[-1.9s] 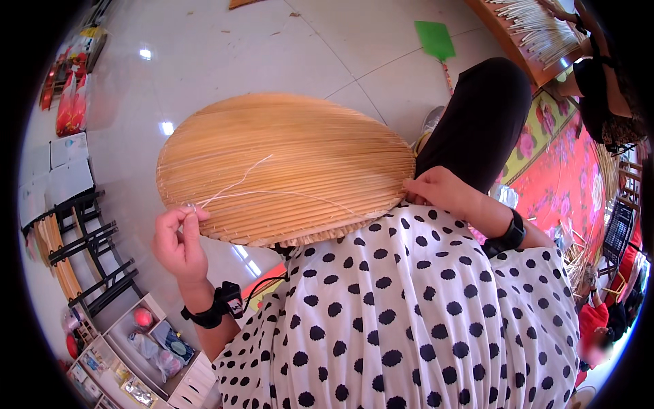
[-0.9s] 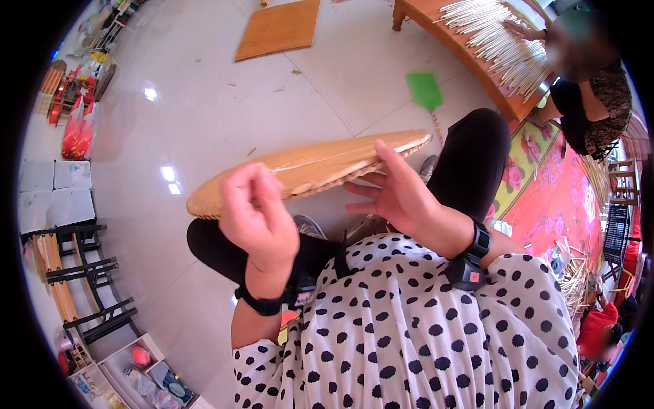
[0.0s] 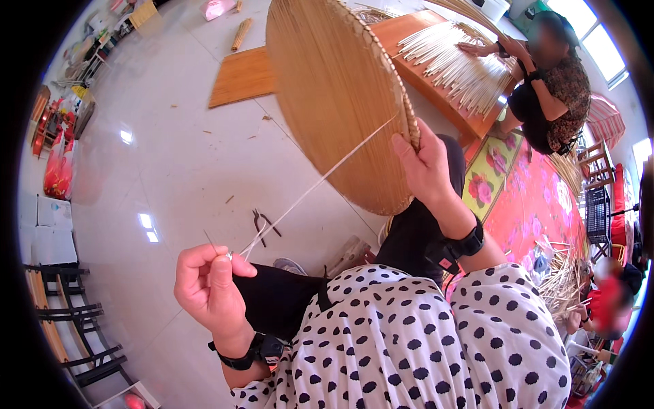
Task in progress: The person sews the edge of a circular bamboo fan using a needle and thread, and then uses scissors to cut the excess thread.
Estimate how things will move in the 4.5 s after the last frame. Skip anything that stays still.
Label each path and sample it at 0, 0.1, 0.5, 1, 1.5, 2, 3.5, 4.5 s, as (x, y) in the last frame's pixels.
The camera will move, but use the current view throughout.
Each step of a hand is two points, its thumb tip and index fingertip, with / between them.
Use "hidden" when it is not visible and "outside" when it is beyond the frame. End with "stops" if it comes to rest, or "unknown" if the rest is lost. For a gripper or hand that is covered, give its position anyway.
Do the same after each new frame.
round bamboo fan: (342, 100) (340, 109) (316, 130) (323, 134) (308, 134) (326, 121) (316, 118) (320, 112)
needle with white thread: (212, 243) (230, 252) (236, 246) (141, 232) (166, 46) (216, 14) (360, 154) (307, 178)
left hand: (218, 253)/(221, 250) (226, 255)/(226, 249) (235, 255)/(234, 250) (150, 253)/(155, 237) (157, 62)/(168, 53) (213, 25)/(221, 21) (345, 169)/(347, 160) (295, 147)/(305, 132)
right hand: (393, 137)/(395, 127) (400, 134)/(402, 126) (406, 145)/(404, 132) (428, 170)/(428, 144) (412, 178)/(414, 132) (410, 167)/(414, 125) (397, 163)/(403, 139) (388, 167)/(395, 135)

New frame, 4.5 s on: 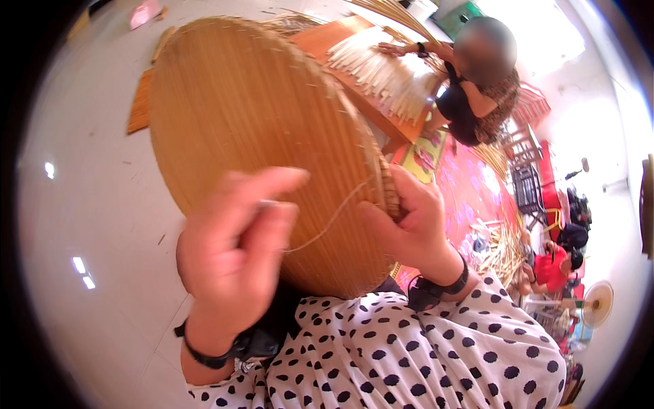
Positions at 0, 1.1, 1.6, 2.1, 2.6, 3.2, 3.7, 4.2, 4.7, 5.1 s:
round bamboo fan: (271, 148) (303, 175) (303, 174) (282, 160) (272, 151) stops
needle with white thread: (286, 245) hidden hidden (245, 289) (350, 205) (358, 199) stops
right hand: (358, 206)/(361, 169) (338, 220)/(343, 171) (341, 223)/(347, 170) (349, 226)/(356, 176) (358, 223)/(364, 175) stops

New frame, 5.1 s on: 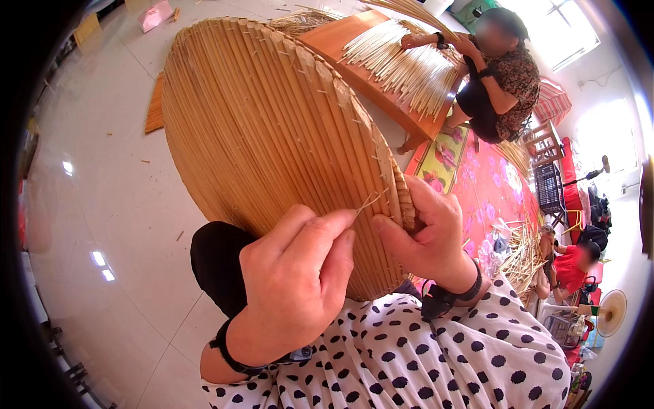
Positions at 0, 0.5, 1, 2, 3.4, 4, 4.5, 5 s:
round bamboo fan: (284, 153) (286, 154) (286, 155) (283, 159) (251, 190) (251, 187) (249, 188) (242, 193)
needle with white thread: (365, 206) (364, 207) (362, 207) (352, 207) (301, 213) (300, 210) (299, 210) (293, 221)
left hand: (341, 235)/(348, 216) (342, 238)/(348, 219) (342, 239)/(347, 220) (336, 239)/(341, 221) (293, 235)/(293, 225) (292, 231)/(292, 222) (290, 231)/(291, 222) (283, 236)/(284, 230)
right hand: (373, 223)/(381, 177) (373, 222)/(379, 176) (373, 224)/(379, 177) (370, 223)/(376, 179) (321, 215)/(321, 187) (320, 214)/(320, 184) (317, 216)/(318, 187) (308, 230)/(306, 199)

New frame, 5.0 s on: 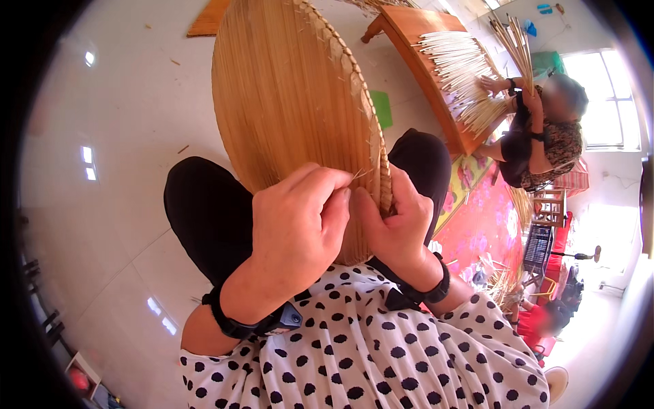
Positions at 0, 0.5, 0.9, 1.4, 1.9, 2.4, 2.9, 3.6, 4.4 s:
round bamboo fan: (301, 123) (227, 159) (201, 200) (198, 195) (200, 196) (203, 191) (201, 200) stops
needle with white thread: (358, 175) (257, 244) hidden hidden hidden hidden hidden hidden hidden
left hand: (339, 187)/(344, 181) (246, 250)/(249, 234) (205, 302)/(203, 293) (201, 304)/(193, 293) (202, 313)/(176, 286) (204, 307)/(188, 286) (206, 314)/(187, 290) (203, 309)/(189, 290) (206, 309)/(183, 285)
right hand: (358, 191)/(371, 158) (286, 255)/(285, 201) (264, 312)/(224, 243) (262, 313)/(223, 243) (261, 312)/(225, 244) (266, 308)/(230, 241) (267, 311)/(229, 249) stops

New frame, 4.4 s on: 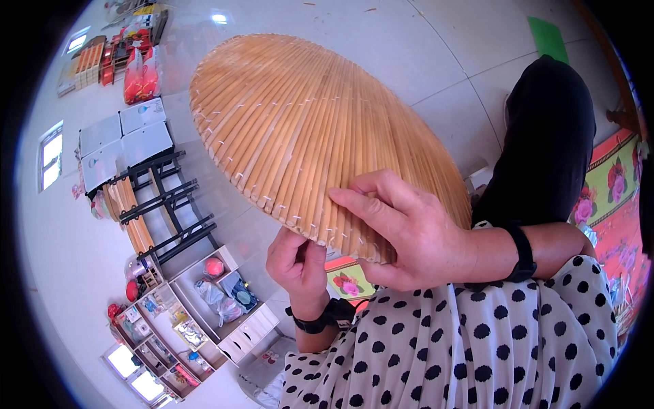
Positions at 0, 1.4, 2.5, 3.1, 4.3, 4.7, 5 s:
left hand: (320, 241)/(308, 216) (322, 236)/(315, 225) (318, 234)/(315, 230) (316, 237)/(315, 227) (315, 236)/(311, 235) (313, 237)/(310, 227) (317, 238)/(314, 230)

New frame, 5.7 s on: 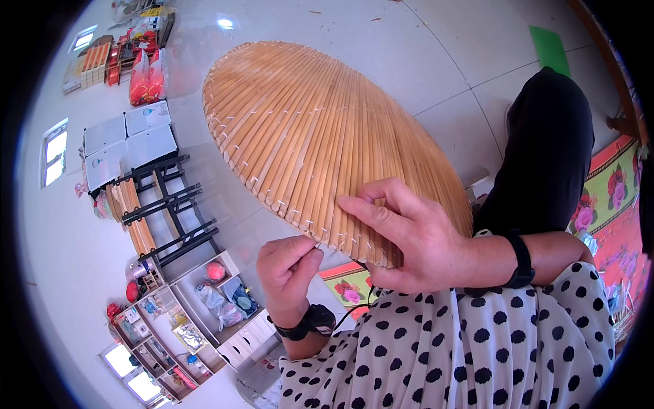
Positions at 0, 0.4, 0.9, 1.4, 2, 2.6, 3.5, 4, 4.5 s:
round bamboo fan: (332, 151) (330, 154) (340, 144) (332, 154) (331, 153) (333, 150) (393, 80) (482, 77) (470, 100)
needle with white thread: (318, 243) (314, 247) (319, 235) (321, 241) (324, 247) (359, 185) (435, 46) hidden hidden
left hand: (318, 252)/(317, 241) (312, 257)/(310, 248) (319, 240)/(314, 239) (315, 245)/(314, 246) (314, 249)/(314, 245) (310, 229)/(295, 221) (340, 85)/(306, 84) (522, 166)/(530, 131) (526, 100)/(526, 82)
right hand: (377, 261)/(348, 198) (376, 264)/(344, 204) (380, 255)/(350, 193) (376, 264)/(344, 204) (375, 262)/(345, 199) (377, 258)/(346, 197) (505, 116)/(514, 67) (528, 64)/(541, 71) (547, 109)/(549, 111)

